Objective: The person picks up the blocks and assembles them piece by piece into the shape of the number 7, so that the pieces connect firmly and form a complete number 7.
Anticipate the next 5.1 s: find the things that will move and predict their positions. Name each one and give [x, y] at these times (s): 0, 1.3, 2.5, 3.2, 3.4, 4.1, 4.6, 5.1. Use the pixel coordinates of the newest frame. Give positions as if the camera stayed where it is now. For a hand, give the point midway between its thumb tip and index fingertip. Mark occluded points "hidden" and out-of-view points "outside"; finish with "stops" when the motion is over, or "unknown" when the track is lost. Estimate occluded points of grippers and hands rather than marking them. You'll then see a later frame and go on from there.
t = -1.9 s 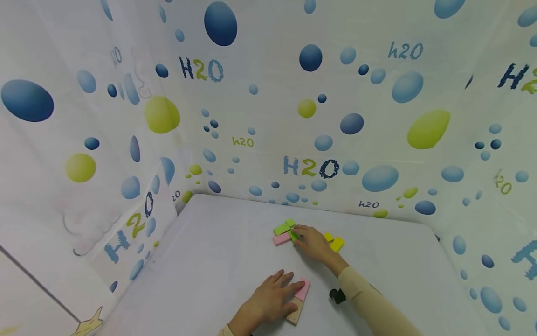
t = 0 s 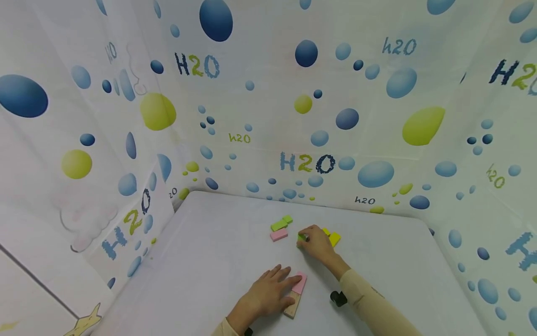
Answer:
green rectangular block: [302, 239] [310, 251] [307, 261] [306, 264] stops
right hand: [292, 239] [300, 248] [296, 257] stops

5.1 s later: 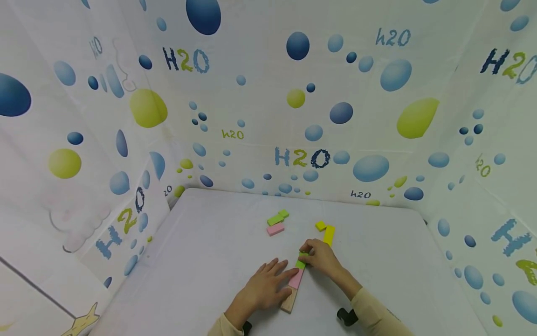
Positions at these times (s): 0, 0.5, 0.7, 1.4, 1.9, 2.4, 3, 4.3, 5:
long yellow block: [329, 235] [329, 235] [329, 235] [329, 235] [329, 237] [328, 239] [324, 240] [313, 242] [309, 241]
right hand: [293, 255] [293, 255] [292, 255] [300, 244] [319, 233] [321, 238] [316, 241] [305, 241] [301, 241]

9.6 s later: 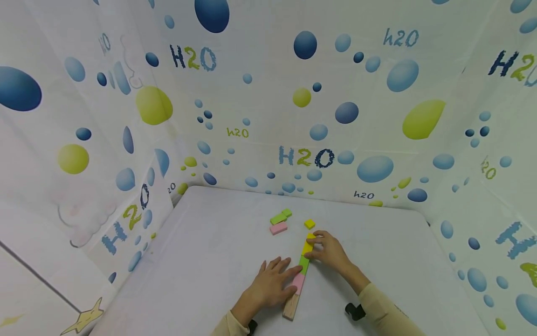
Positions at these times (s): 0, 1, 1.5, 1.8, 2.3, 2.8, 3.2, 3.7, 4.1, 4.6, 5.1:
right hand: [300, 248] [299, 246] [302, 232] [304, 226] [305, 224] [305, 225] [305, 224] [306, 226] [307, 227] stops

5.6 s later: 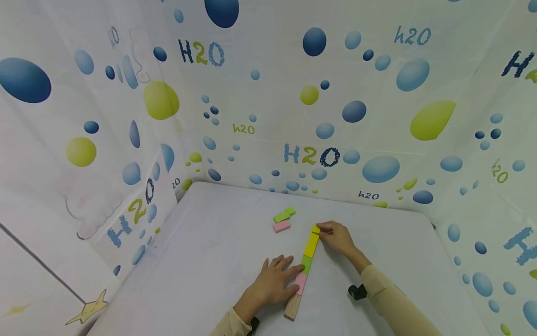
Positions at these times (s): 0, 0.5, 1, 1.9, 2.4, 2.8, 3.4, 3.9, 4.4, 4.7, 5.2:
right hand: [312, 230] [312, 229] [313, 229] [312, 229] [312, 228] [314, 227] [314, 230] [310, 242] [304, 256] [301, 264] [300, 266]

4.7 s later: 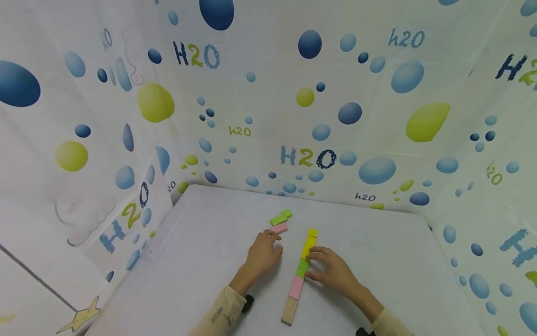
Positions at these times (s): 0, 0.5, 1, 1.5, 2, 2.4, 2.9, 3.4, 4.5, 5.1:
pink rectangular block: [279, 228] [279, 228] [284, 228] [284, 228] [284, 228] [284, 228] [285, 228] [286, 227] [292, 230] [294, 231]
left hand: [274, 244] [275, 237] [272, 233] [273, 230] [273, 229] [273, 228] [274, 228] [276, 226] [283, 228] [285, 228]

